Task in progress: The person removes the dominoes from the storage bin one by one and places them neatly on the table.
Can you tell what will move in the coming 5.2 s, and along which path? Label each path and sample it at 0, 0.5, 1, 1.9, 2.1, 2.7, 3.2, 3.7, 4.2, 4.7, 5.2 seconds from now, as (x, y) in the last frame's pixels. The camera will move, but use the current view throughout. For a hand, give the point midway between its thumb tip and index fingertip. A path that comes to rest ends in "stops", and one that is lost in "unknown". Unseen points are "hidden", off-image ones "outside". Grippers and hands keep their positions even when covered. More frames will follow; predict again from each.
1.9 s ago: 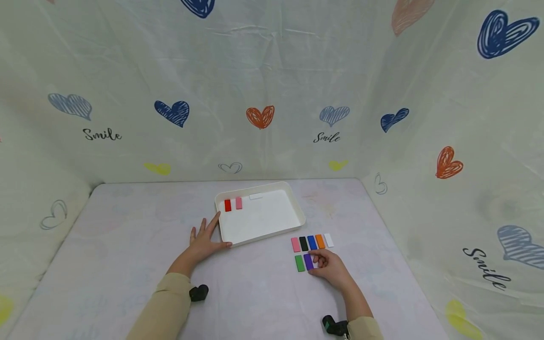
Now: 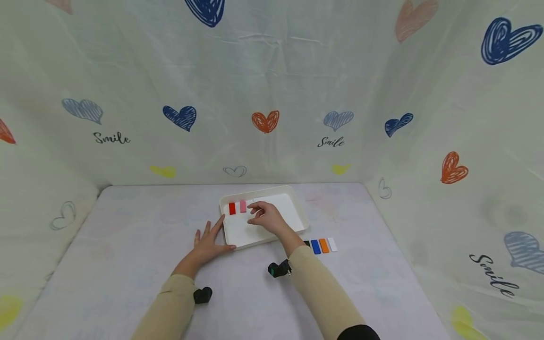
pink domino: (243, 206) (243, 206) (243, 206) (245, 211) (245, 213) (246, 213) (253, 213) (267, 220) (292, 229) (311, 242) (325, 255)
right hand: (244, 216) (239, 211) (237, 210) (238, 214) (239, 215) (238, 214) (247, 215) (261, 223) (288, 230) (308, 245) (321, 257)

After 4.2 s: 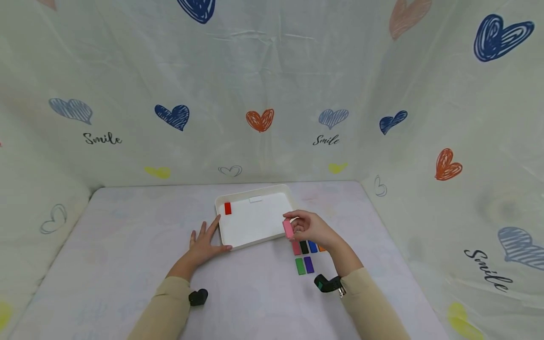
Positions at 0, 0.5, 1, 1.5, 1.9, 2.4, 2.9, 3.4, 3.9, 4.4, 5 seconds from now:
pink domino: (288, 229) (308, 241) (322, 253) (321, 267) (320, 264) stops
right hand: (285, 229) (304, 244) (318, 256) (317, 269) (315, 267) stops

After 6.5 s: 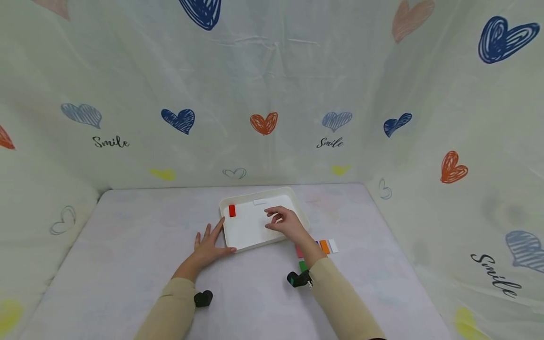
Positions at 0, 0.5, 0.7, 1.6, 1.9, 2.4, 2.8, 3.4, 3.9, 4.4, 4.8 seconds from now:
white domino: (260, 201) (260, 201) (260, 201) (260, 203) (260, 206) (259, 208) (257, 207) (255, 208) (254, 208) (255, 213) (260, 213)
right hand: (263, 220) (254, 208) (253, 206) (254, 209) (253, 211) (254, 211) (254, 209) (253, 209) (252, 209) (253, 215) (257, 215)

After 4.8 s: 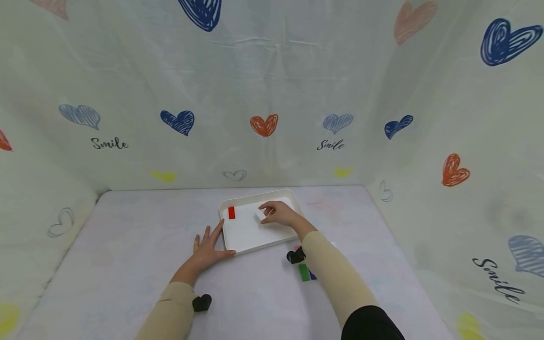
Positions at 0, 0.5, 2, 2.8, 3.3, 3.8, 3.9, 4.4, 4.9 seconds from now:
white domino: (260, 215) (266, 220) (318, 249) (334, 263) (332, 267) stops
right hand: (257, 217) (262, 223) (316, 253) (331, 265) (331, 269) stops

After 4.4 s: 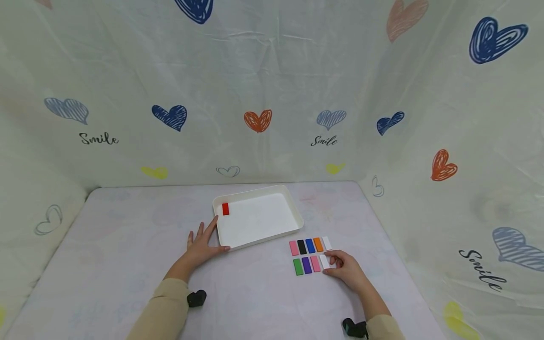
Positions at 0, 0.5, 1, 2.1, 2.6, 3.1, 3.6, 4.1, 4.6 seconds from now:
right hand: (322, 265) (322, 265) (323, 263) (264, 239) (240, 225) (228, 217) (222, 213) (219, 214) (220, 216)

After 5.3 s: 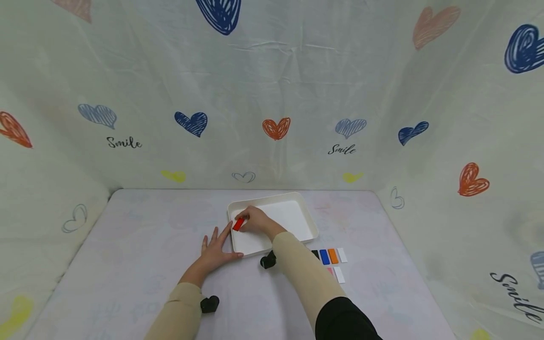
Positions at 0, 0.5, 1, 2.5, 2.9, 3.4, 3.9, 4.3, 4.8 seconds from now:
red domino: (239, 224) (241, 231) (248, 236) (273, 233) (289, 235) (318, 241) (346, 252) (352, 266) (351, 274)
right hand: (234, 227) (237, 234) (244, 240) (269, 237) (285, 238) (315, 244) (344, 255) (350, 269) (348, 277)

